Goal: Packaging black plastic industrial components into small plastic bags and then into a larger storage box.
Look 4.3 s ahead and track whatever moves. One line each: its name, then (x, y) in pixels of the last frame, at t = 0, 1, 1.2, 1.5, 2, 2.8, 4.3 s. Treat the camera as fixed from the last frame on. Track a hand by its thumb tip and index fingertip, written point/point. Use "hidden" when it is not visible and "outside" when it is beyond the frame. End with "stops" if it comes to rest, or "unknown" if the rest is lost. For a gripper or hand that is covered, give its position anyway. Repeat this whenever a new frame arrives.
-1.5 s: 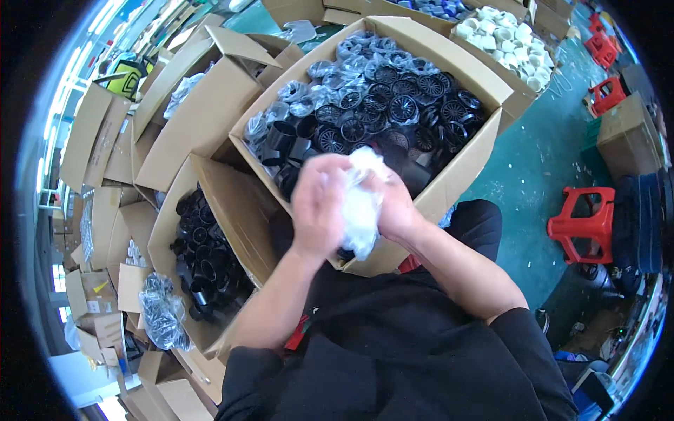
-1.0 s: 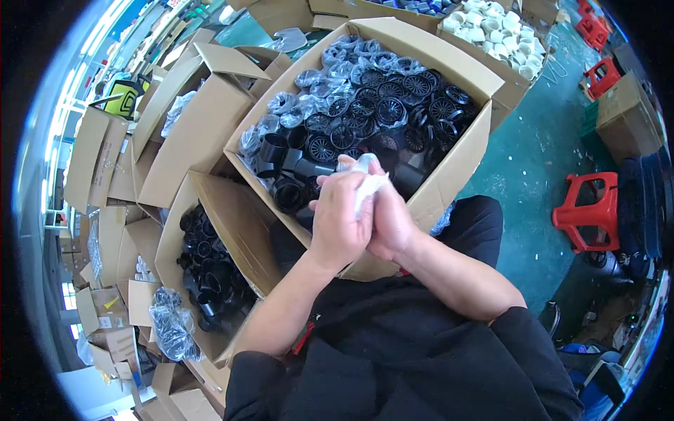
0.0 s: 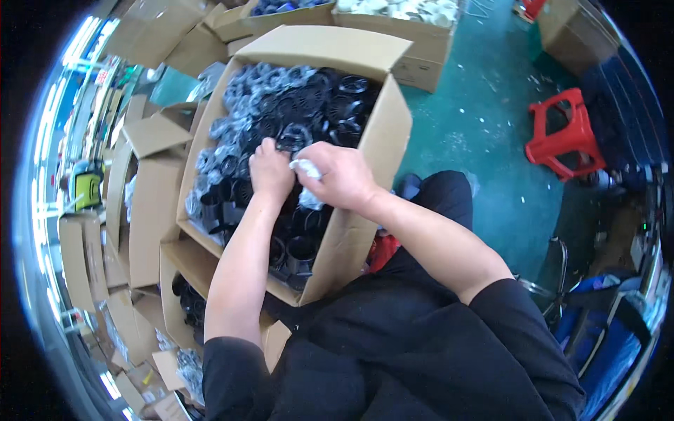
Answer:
bunch of clear plastic bags: (309, 181) (304, 204) (311, 197) (316, 192) (331, 168) (333, 158) (327, 158)
black component in clear bag: (294, 139) (267, 198) (274, 191) (278, 177) (303, 141) (308, 139) hidden
left hand: (289, 152)/(288, 145) (246, 203)/(272, 204) (249, 202)/(272, 201) (249, 198)/(268, 193) (278, 174)/(275, 165) (253, 158)/(258, 162) (253, 169)/(252, 163)
right hand: (309, 168)/(308, 156) (284, 189)/(296, 192) (293, 186)/(302, 190) (296, 172)/(304, 179) (327, 141)/(327, 143) (328, 140)/(329, 144) (319, 129)/(328, 139)

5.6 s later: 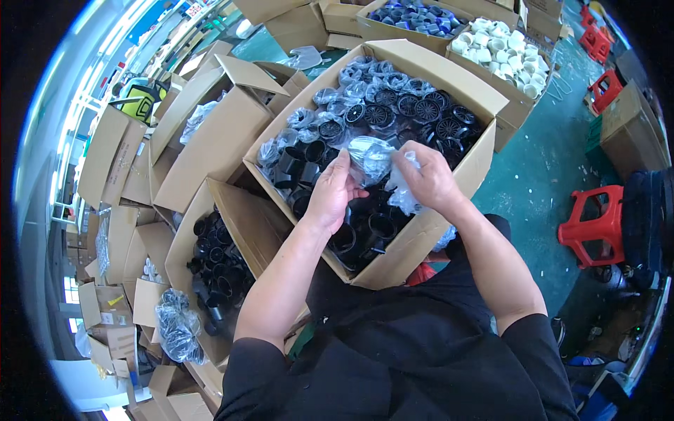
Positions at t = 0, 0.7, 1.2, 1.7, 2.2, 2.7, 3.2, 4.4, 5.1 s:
bunch of clear plastic bags: (403, 183) (418, 184) (421, 179) (415, 182) (403, 200) (416, 184) (417, 176) (408, 177) (403, 174)
black component in clear bag: (371, 158) (379, 173) (366, 161) (345, 160) (388, 177) (387, 173) (391, 174) hidden hidden
black component in clear bag: hidden hidden hidden (360, 113) (360, 113) (381, 119) (366, 139) (392, 149) (394, 144)
left hand: (340, 152)/(364, 158) (349, 162)/(363, 176) (336, 154)/(349, 163) (317, 142)/(331, 156) (388, 164)/(383, 169) (378, 135)/(376, 133) (336, 139)/(345, 150) (351, 134)/(348, 131) (359, 129)/(355, 126)
right hand: (395, 161)/(402, 163) (410, 154)/(409, 162) (417, 151)/(415, 160) (403, 165)/(404, 158) (394, 182)/(400, 177) (410, 166)/(411, 161) (410, 151)/(412, 145) (417, 162)/(419, 161) (409, 163)/(414, 162)

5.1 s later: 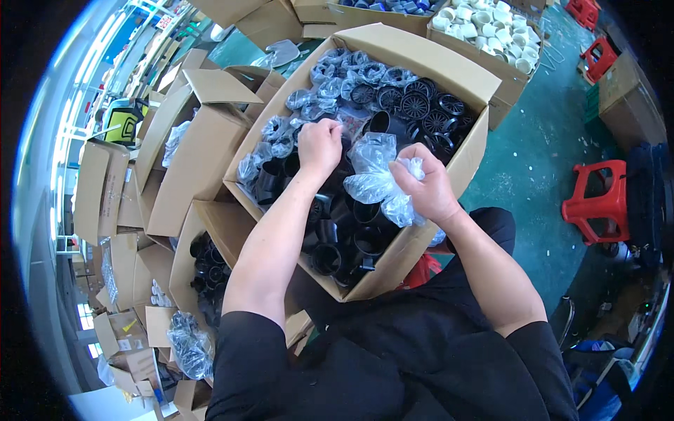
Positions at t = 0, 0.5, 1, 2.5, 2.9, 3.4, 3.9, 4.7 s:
bunch of clear plastic bags: (388, 181) (387, 179) (399, 164) (382, 166) (377, 187) (393, 171) (386, 178) (382, 175)
black component in clear bag: (333, 119) (323, 156) (290, 148) (321, 133) (341, 163) (325, 167) hidden hidden
black component in clear bag: hidden hidden hidden (283, 147) (283, 147) (283, 147) (283, 147) (308, 133)
left hand: (338, 131)/(333, 127) (308, 136)/(309, 131) (266, 123)/(266, 112) (298, 148)/(305, 145) (328, 175)/(334, 172) (308, 170)/(308, 171) (370, 179)/(371, 176) (291, 139)/(299, 139)
right hand: (394, 169)/(399, 166) (394, 166)/(399, 163) (409, 146)/(412, 142) (381, 163)/(394, 162) (371, 164)/(373, 164) (402, 149)/(401, 154) (379, 182)/(385, 174) (384, 176)/(383, 161)

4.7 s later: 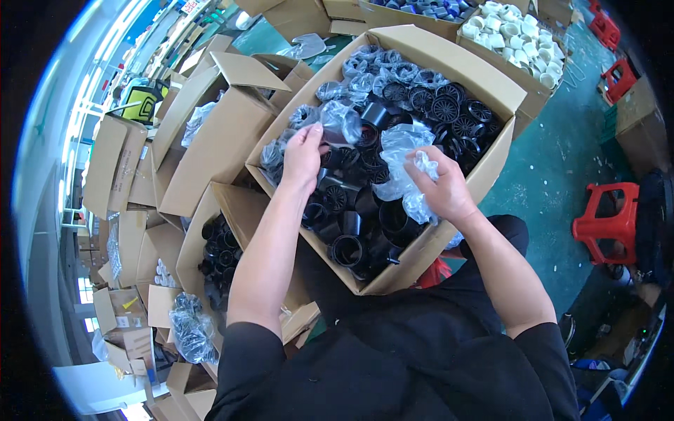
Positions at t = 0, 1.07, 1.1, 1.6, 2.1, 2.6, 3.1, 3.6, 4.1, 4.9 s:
bunch of clear plastic bags: (409, 172) (423, 175) (419, 172) (416, 174) (395, 191) (417, 190) (430, 159) (430, 174) (436, 171) (436, 155)
black component in clear bag: (339, 123) (400, 169) (384, 171) (388, 144) hidden hidden hidden hidden hidden hidden
black component in clear bag: (274, 154) (274, 154) (274, 154) (270, 154) (335, 169) (381, 164) (411, 126) (407, 142) (382, 143) hidden
black component in clear bag: hidden hidden hidden hidden hidden hidden (377, 169) (372, 169) (372, 169) (368, 157)
left hand: (320, 128)/(327, 129) (293, 157)/(296, 157) (285, 156)/(286, 156) (270, 156)/(267, 154) (306, 167)/(324, 155) (326, 169)/(333, 167) (367, 180)/(369, 157) (389, 163)/(382, 142) (366, 138)/(365, 142) (367, 165)/(365, 168)
right hand: (411, 173)/(411, 159) (424, 160)/(422, 158) (423, 160)/(421, 158) (429, 159)/(422, 151) (388, 182)/(395, 174) (413, 154)/(414, 170) (445, 128)/(439, 137) (437, 148)/(434, 158) (433, 147)/(434, 152) (441, 145)/(441, 130)

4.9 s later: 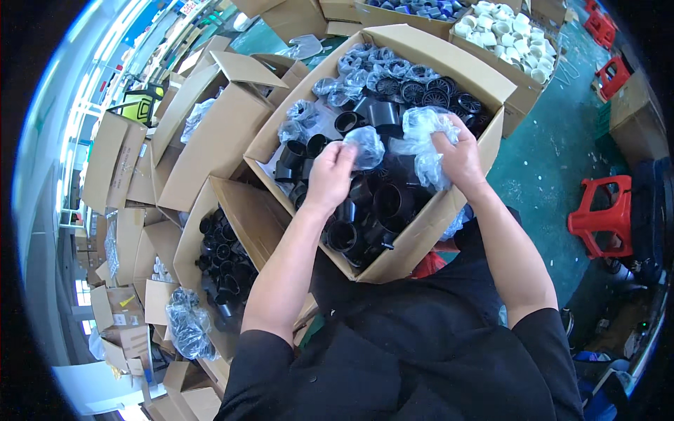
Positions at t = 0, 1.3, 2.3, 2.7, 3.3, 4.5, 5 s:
bunch of clear plastic bags: (429, 144) (414, 159) (406, 166) stops
black component in clear bag: (363, 147) (333, 173) hidden hidden hidden hidden hidden
black component in clear bag: (292, 131) (292, 131) (298, 132) (351, 138) (347, 149) (335, 137) (385, 162)
left hand: (362, 154)/(361, 158) (303, 131)/(302, 155) (295, 135)/(290, 135) (321, 141)/(334, 136) (325, 153)/(331, 154) (307, 121)/(303, 126) (373, 135)/(372, 136)
right hand: (434, 134)/(434, 121) (414, 145)/(412, 137) (414, 158)/(410, 146) (399, 162)/(402, 167) (408, 158)/(403, 158) (409, 154)/(405, 155) (404, 174)/(403, 161)

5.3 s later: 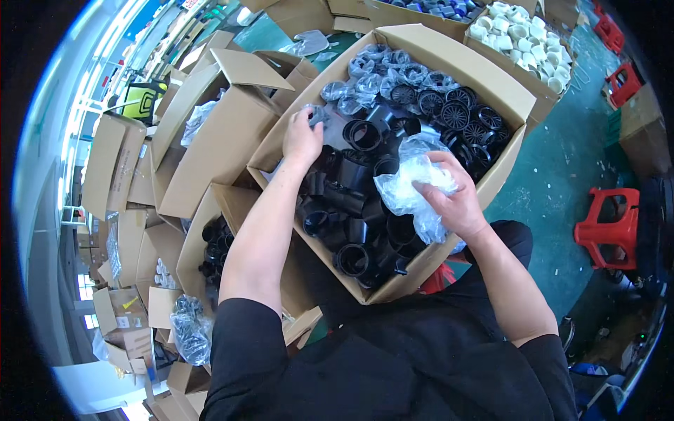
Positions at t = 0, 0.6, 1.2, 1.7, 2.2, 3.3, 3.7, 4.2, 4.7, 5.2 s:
bunch of clear plastic bags: (419, 186) (419, 191) (413, 202) (410, 208) (425, 203) (361, 193) (359, 205) (367, 237) (371, 242) (365, 239)
black component in clear bag: (316, 116) (356, 152) (362, 202) (371, 200) (361, 194) hidden hidden hidden hidden hidden
left hand: (318, 119)/(315, 116) (327, 145)/(337, 152) (339, 195)/(338, 199) (355, 199)/(352, 202) (331, 205)/(335, 199) (333, 194)/(334, 179) (334, 195)/(340, 181) (347, 229)/(346, 220) (337, 232)/(344, 227) (342, 213)/(348, 213)
right hand: (423, 185)/(422, 169) (417, 187)/(416, 170) (405, 204)/(405, 200) (405, 198)/(404, 192) (424, 178)/(416, 176) (383, 193)/(372, 184) (381, 237)/(369, 217) (382, 251)/(363, 234) (381, 242)/(364, 220) (380, 243)/(358, 203)

